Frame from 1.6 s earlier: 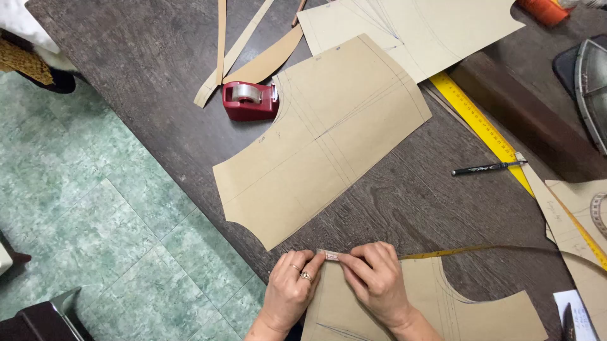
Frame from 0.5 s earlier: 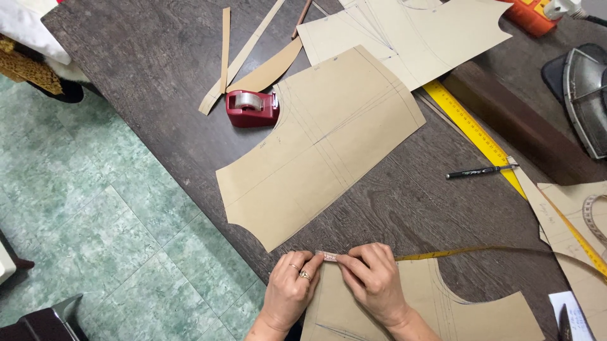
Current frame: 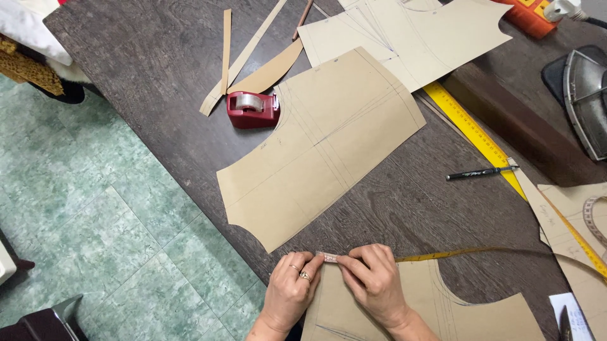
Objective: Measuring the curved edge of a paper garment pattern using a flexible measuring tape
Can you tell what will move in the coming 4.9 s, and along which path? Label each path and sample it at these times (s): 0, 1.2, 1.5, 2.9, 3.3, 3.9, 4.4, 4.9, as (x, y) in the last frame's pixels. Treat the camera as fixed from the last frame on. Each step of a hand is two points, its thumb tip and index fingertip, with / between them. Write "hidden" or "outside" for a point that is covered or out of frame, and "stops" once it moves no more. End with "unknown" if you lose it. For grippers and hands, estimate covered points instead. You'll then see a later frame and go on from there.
red tape dispenser: (253, 109) (253, 109) (253, 108) (221, 105) stops
tan paper back bodice pattern: (320, 149) (320, 149) (320, 149) (341, 170) stops
left hand: (320, 263)/(322, 254) (282, 184)/(273, 185) (252, 126)/(233, 76) (302, 233)/(316, 211) (302, 231)/(318, 216) (317, 266)/(317, 251) (321, 265)/(322, 259) (318, 264)/(321, 257)

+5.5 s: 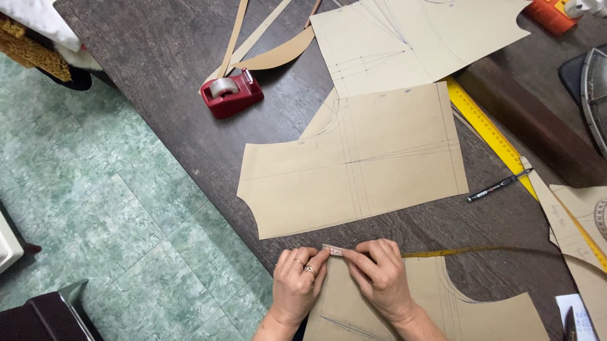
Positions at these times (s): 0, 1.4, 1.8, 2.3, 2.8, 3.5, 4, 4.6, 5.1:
yellow flexible measuring tape: (440, 253) (439, 254) (441, 253) (442, 253) (443, 252) (445, 252) (447, 252) (457, 255) (460, 250)
tan paper back bodice pattern: (350, 165) (350, 165) (350, 165) (350, 165) (350, 165) (350, 165) (350, 165) (354, 164) (345, 183)
left hand: (326, 257)/(328, 249) (326, 257)/(328, 249) (326, 257)/(328, 249) (327, 256)/(328, 249) (327, 255)/(328, 248) (327, 255)/(328, 248) (328, 256)/(329, 249) (338, 224)/(339, 208) (308, 233)/(321, 217)

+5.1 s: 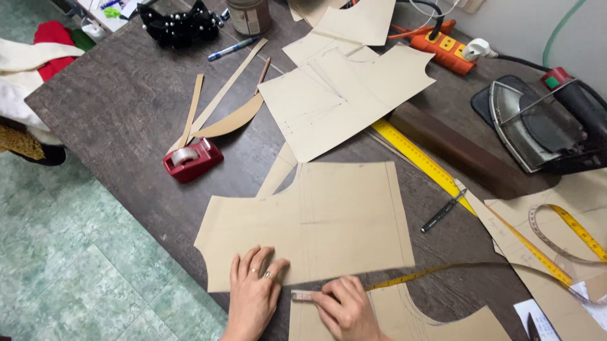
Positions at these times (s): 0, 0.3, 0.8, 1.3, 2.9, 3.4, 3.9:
yellow flexible measuring tape: (408, 278) (409, 279) (410, 298) (406, 286) (406, 274) stops
left hand: (276, 283)/(286, 264) (279, 286)/(286, 269) (339, 239)/(340, 212) (337, 226)/(342, 197) unknown
right hand: (318, 299)/(313, 294) (319, 288)/(320, 290) (338, 295)/(338, 298) (323, 289)/(322, 290) (322, 286)/(320, 286) (322, 294)/(323, 290) (318, 297)/(311, 291)

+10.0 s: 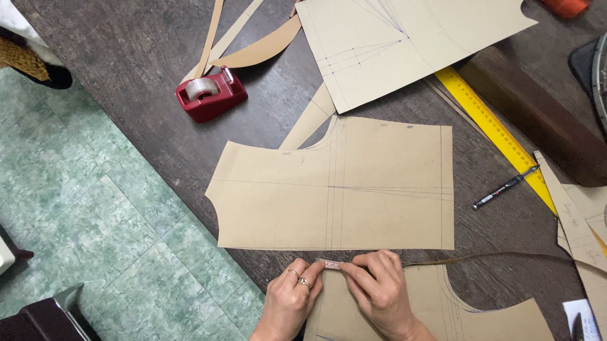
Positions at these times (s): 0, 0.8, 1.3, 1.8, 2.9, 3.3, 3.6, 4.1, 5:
yellow flexible measuring tape: (442, 261) (443, 261) (445, 261) (449, 260) (459, 256) stops
left hand: (320, 272)/(322, 260) (321, 274)/(322, 261) (335, 267)/(333, 261) (336, 260)/(334, 260) (338, 261)/(336, 260) (337, 262)/(335, 260) (338, 263)/(335, 260) (337, 262)/(335, 259) (355, 265)/(350, 263)
right hand: (346, 269)/(343, 266) (346, 267)/(345, 263) (349, 266)/(347, 264) (348, 267)/(348, 266) (367, 267)/(366, 268) stops

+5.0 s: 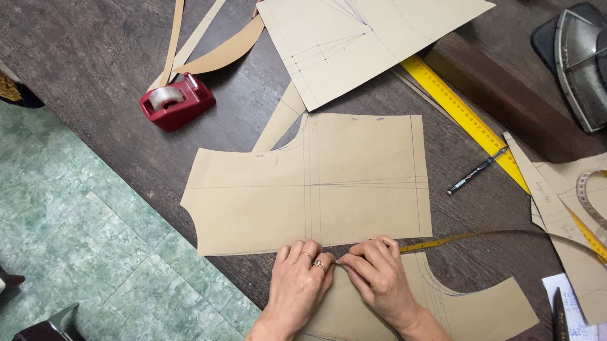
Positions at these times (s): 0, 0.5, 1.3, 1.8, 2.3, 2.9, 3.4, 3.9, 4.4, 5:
yellow flexible measuring tape: (434, 243) (435, 242) (453, 239) stops
left hand: (333, 261)/(328, 260) (336, 258)/(331, 259) (337, 261)/(335, 257) (337, 259)/(333, 258) (337, 259)/(333, 258) (337, 258)/(333, 257) (337, 260)/(334, 257) (337, 262)/(334, 257) (339, 261)/(333, 261) (348, 259)/(345, 260)
right hand: (345, 263)/(342, 261) (345, 262)/(343, 261) (370, 266)/(368, 260) (364, 263)/(360, 261) stops

